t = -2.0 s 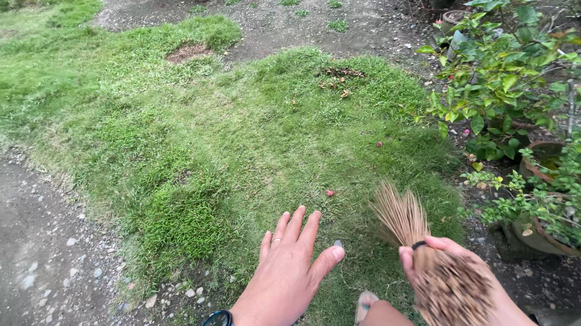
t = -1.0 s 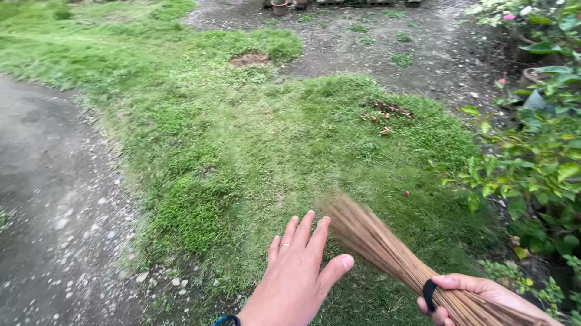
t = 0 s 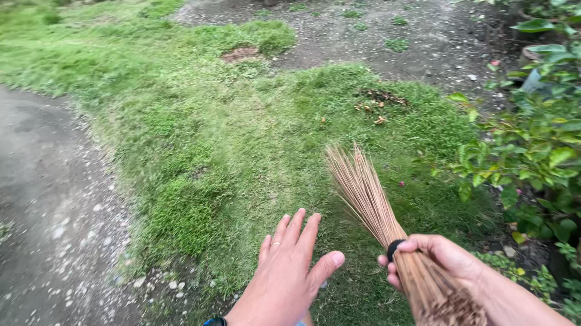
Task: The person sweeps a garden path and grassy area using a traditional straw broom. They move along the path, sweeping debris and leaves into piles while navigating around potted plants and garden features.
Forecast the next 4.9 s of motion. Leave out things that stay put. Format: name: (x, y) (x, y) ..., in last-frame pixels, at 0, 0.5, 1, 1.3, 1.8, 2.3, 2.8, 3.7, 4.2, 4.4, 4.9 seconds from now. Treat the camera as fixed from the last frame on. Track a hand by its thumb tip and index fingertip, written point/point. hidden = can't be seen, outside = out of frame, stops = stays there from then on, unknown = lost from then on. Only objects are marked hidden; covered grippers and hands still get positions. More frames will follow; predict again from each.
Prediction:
straw broom with black band: (398, 245) (400, 225) (383, 180) (385, 165) (370, 144) (371, 134) (382, 124) (368, 85) (370, 79) (370, 74) (374, 54)
fallen pink-red flower: (357, 152) (357, 152) (357, 152) (357, 152) (357, 152) (357, 152) (339, 74) (388, 121) stops
left hand: (340, 256)/(313, 215) (333, 194)/(316, 168) (313, 135)/(305, 117) (304, 120)/(299, 105) (292, 108)/(287, 97) (301, 106)/(297, 95) (315, 80)/(308, 71) (345, 51)/(331, 43) (348, 51)/(333, 44) (346, 52)/(332, 44) (337, 20)/(329, 11)
right hand: (404, 250)/(391, 259) (402, 214)/(391, 221) (389, 168)/(377, 174) (383, 152)/(375, 160) (371, 142)/(369, 142) (369, 129)/(359, 135) (394, 122)/(385, 136) (357, 85)/(360, 91) (361, 75)/(362, 83) (364, 75)/(367, 82) (368, 56)/(370, 62)

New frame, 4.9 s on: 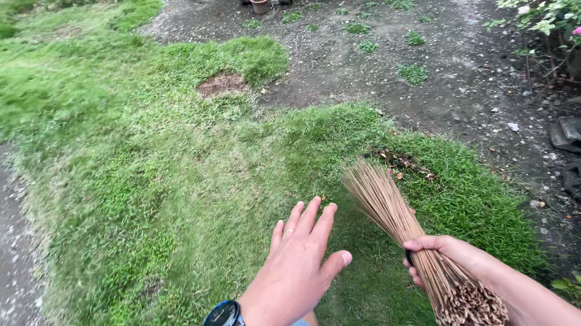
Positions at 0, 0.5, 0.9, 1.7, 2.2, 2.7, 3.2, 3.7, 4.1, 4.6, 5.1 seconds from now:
straw broom with black band: (416, 245) (364, 213) (346, 196) (355, 186) (399, 194) (416, 167) (437, 151) (453, 139) (443, 145) (460, 146) (454, 139)
fallen pink-red flower: (408, 210) (408, 210) (408, 210) (408, 210) (408, 210) (365, 79) (360, 125) stops
clump of dry brown leaves: (404, 165) (404, 165) (404, 165) (404, 165) (404, 165) (404, 165) (404, 165) (402, 109) (404, 106) (421, 101) (415, 109)
left hand: (346, 256)/(327, 205) (305, 185)/(309, 140) (289, 173)/(295, 132) (281, 174)/(285, 139) (313, 159)/(317, 127) (345, 141)/(345, 110) (374, 133)/(370, 106) (393, 129)/(385, 104) (405, 126)/(396, 100) (410, 130)/(401, 104) (410, 127)/(399, 101)
right hand: (405, 246)/(408, 259) (348, 200)/(347, 212) (342, 187)/(343, 199) (344, 183)/(345, 196) (402, 174)/(391, 175) (416, 152)/(409, 158) (438, 145)/(430, 153) (447, 152)/(444, 159) (429, 140)/(431, 150) (471, 143)/(462, 160) (457, 151)/(459, 161)

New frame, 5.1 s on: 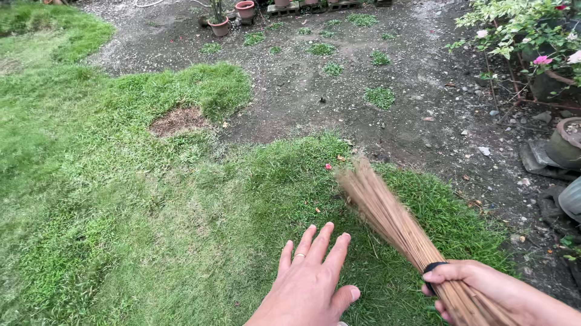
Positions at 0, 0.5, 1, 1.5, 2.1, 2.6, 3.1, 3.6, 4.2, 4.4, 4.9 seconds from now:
straw broom with black band: (423, 255) (412, 232) (379, 205) (358, 164) (339, 136) (319, 143) (293, 111) (259, 112) (247, 71) (262, 79) (252, 70)
clump of dry brown leaves: (373, 206) (368, 209) (361, 201) (354, 195) (349, 166) (345, 143) hidden hidden hidden hidden hidden
left hand: (355, 294)/(341, 235) (350, 283)/(330, 228) (321, 210)/(310, 171) (281, 153)/(276, 125) (261, 130)/(261, 108) (257, 124)/(256, 102) (244, 118)/(240, 97) (211, 99)/(207, 82) (220, 66)/(211, 54) (224, 62)/(214, 50) (212, 53)/(205, 42)
right hand: (428, 276)/(432, 289) (406, 249)/(409, 254) (370, 211)/(373, 218) (350, 161)/(351, 168) (329, 141)/(334, 148) (309, 137)/(311, 147) (286, 108)/(284, 116) (252, 108)/(254, 118) (243, 67)/(239, 76) (256, 74)/(255, 83) (249, 66)/(249, 74)

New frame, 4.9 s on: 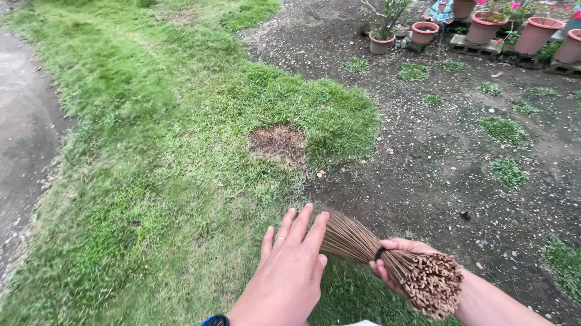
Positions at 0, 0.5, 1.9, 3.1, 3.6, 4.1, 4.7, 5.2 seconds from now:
straw broom with black band: (386, 257) (330, 182) (329, 145) (386, 140) (413, 148) (445, 155) (482, 161) (481, 169)
left hand: (319, 260)/(322, 213) (266, 168)/(273, 138) (282, 121)/(286, 100) (344, 99)/(352, 79) (363, 95)/(371, 77) (390, 100)/(405, 86) (441, 82)/(470, 76) (449, 79)/(480, 77)
right hand: (384, 243)/(377, 260) (318, 165)/(317, 173) (325, 136)/(323, 141) (381, 133)/(380, 139) (422, 141)/(409, 151) (458, 149)/(439, 157) (493, 156)/(472, 158) (487, 163)/(475, 167)

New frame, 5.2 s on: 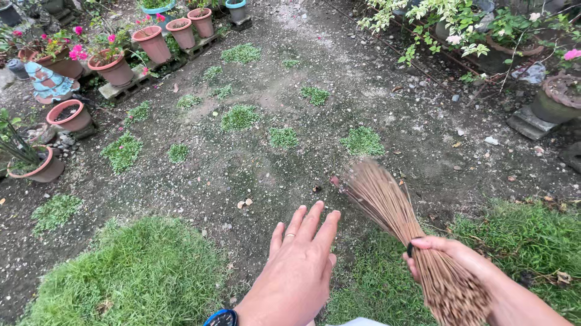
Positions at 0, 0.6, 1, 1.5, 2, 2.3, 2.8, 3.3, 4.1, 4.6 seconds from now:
straw broom with black band: (418, 246) (405, 234) (384, 230) (400, 209) (445, 163) (458, 152) (479, 143) (477, 114) (475, 98) (464, 88)
fallen pink-red flower: (335, 181) (296, 164) stops
left hand: (326, 258)/(333, 212) (312, 237)/(315, 195) (304, 233)/(308, 194) (330, 207)/(336, 170) (390, 135)/(391, 107) (418, 121)/(418, 95) (446, 90)/(451, 68) (439, 60)/(450, 41) (438, 42)/(451, 32) (441, 36)/(455, 26)
right hand: (413, 237)/(408, 247) (403, 228)/(398, 235) (372, 208)/(371, 218) (392, 187)/(387, 195) (440, 147)/(436, 159) (457, 146)/(446, 157) (479, 125)/(470, 134) (481, 98)/(472, 107) (476, 92)/(474, 94) (464, 74)/(456, 84)

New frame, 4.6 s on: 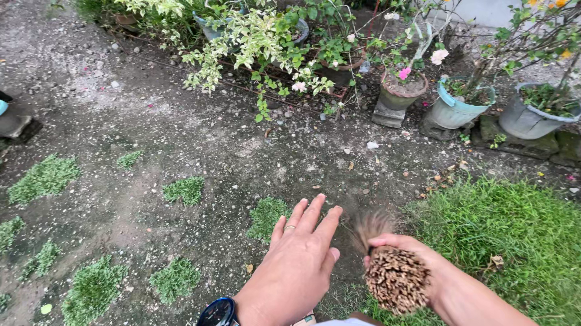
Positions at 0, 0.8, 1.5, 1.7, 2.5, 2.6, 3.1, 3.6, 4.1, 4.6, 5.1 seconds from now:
straw broom with black band: (389, 263) (414, 198) (456, 143) (454, 139) (425, 126) (422, 117) (368, 109) (343, 107) (370, 117) (351, 143) (360, 185)
left hand: (331, 253)/(335, 208) (359, 175)/(359, 140) (415, 117)/(410, 91) (419, 114)/(411, 91) (403, 105)/(393, 84) (396, 97)/(387, 74) (347, 87)/(334, 67) (343, 99)/(317, 85) (388, 128)/(353, 123) (418, 153)/(386, 158) (402, 209)/(366, 217)
right hand: (375, 238)/(370, 248) (406, 181)/(405, 188) (439, 134)/(443, 142) (462, 138)/(454, 143) (429, 120)/(425, 130) (423, 114)/(419, 124) (368, 100)/(367, 109) (341, 100)/(343, 112) (374, 110)/(381, 121) (353, 148)/(356, 150) (355, 195)/(367, 205)

